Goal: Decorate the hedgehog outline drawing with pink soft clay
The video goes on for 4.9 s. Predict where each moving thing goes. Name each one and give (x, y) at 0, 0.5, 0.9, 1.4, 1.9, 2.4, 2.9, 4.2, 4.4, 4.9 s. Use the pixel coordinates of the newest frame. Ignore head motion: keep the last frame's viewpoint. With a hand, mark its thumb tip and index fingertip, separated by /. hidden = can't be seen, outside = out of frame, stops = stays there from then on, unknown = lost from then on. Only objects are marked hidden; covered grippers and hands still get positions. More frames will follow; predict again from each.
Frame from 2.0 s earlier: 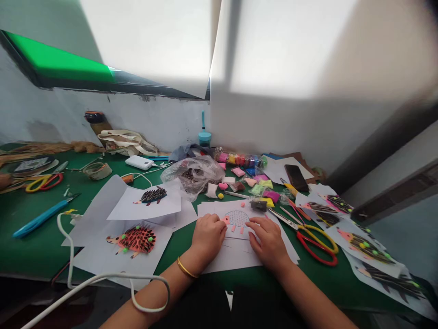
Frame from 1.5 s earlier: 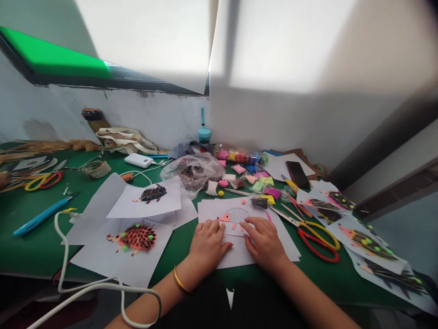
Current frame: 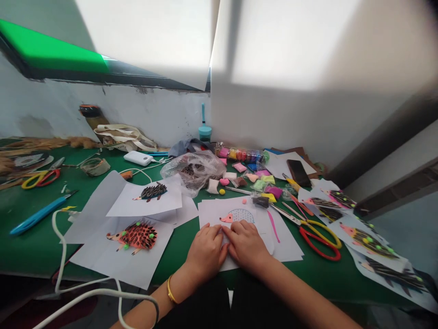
right hand: (229, 242)/(223, 228) (232, 241)/(225, 230) (231, 242)/(224, 229) (240, 240)/(231, 228) (235, 241)/(231, 237) (235, 239)/(230, 235) (233, 239)/(230, 236) (238, 243)/(230, 236) (232, 240)/(225, 228) (238, 243)/(229, 233)

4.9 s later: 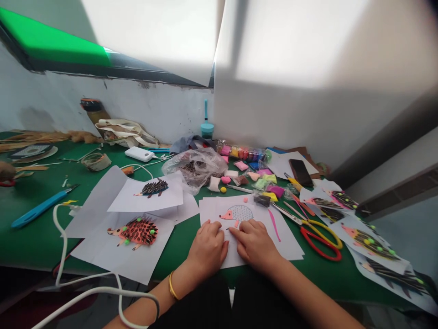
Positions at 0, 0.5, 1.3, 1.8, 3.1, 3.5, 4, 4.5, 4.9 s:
pink plastic clay sculpting tool: (275, 226) (266, 226) (251, 226) (248, 221) (241, 233) stops
right hand: (239, 241)/(230, 230) (266, 224)/(265, 214) (255, 228)/(247, 223) (242, 236)/(244, 223) (240, 233)/(234, 231) stops

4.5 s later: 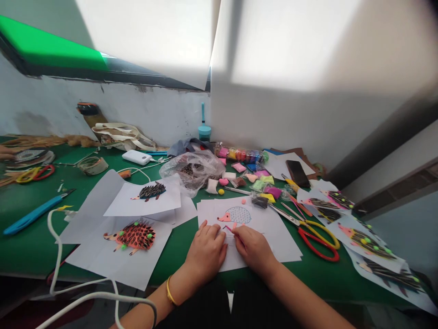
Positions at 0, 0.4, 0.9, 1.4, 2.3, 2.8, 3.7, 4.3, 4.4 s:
left hand: (224, 244)/(226, 237) (224, 244)/(226, 238) (224, 244)/(227, 238) (224, 244)/(226, 238) (224, 244)/(227, 233) (223, 244)/(224, 226) (222, 232)/(223, 233) (220, 234)/(222, 236) (215, 233)/(220, 232)

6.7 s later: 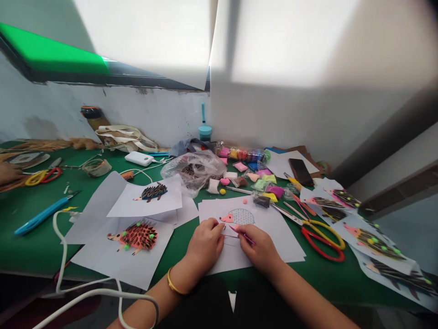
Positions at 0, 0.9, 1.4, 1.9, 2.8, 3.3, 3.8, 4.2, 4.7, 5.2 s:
left hand: (221, 235)/(226, 226) (223, 235)/(226, 233) stops

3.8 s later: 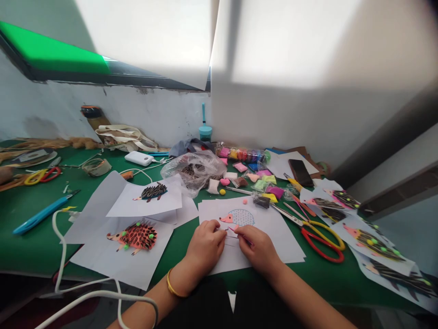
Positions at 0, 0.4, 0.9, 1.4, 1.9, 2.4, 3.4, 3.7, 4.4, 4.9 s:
pink plastic clay sculpting tool: (240, 236) (240, 236) (240, 237) (242, 235) (250, 230) (253, 232) (242, 238) stops
left hand: (223, 236)/(226, 236) (224, 236)/(226, 236) (224, 235)/(227, 232) (224, 235)/(227, 233) (228, 232)/(228, 229) (231, 241)/(234, 239) (226, 234)/(229, 236) stops
right hand: (241, 236)/(234, 235) (240, 237)/(233, 236) (240, 238)/(233, 238) (242, 234)/(235, 232) (249, 230)/(245, 228) (250, 230)/(248, 233) (240, 238)/(235, 239) stops

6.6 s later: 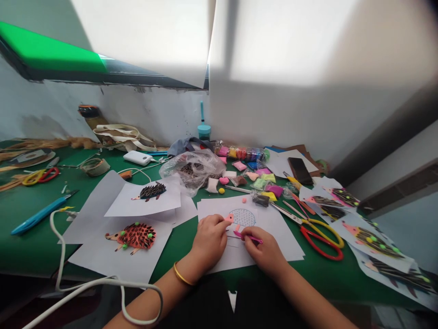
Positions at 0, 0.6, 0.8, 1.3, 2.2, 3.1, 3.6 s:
left hand: (222, 231)/(233, 224) (226, 235)/(235, 232) (227, 236)/(237, 232) (227, 236)/(236, 231) (232, 242)/(238, 229) (228, 241)/(236, 231) (232, 243)/(236, 233)
right hand: (246, 237)/(242, 239) (254, 234)/(249, 234) (253, 233)/(248, 233) (251, 232)/(247, 232) (250, 235)/(245, 237) stops

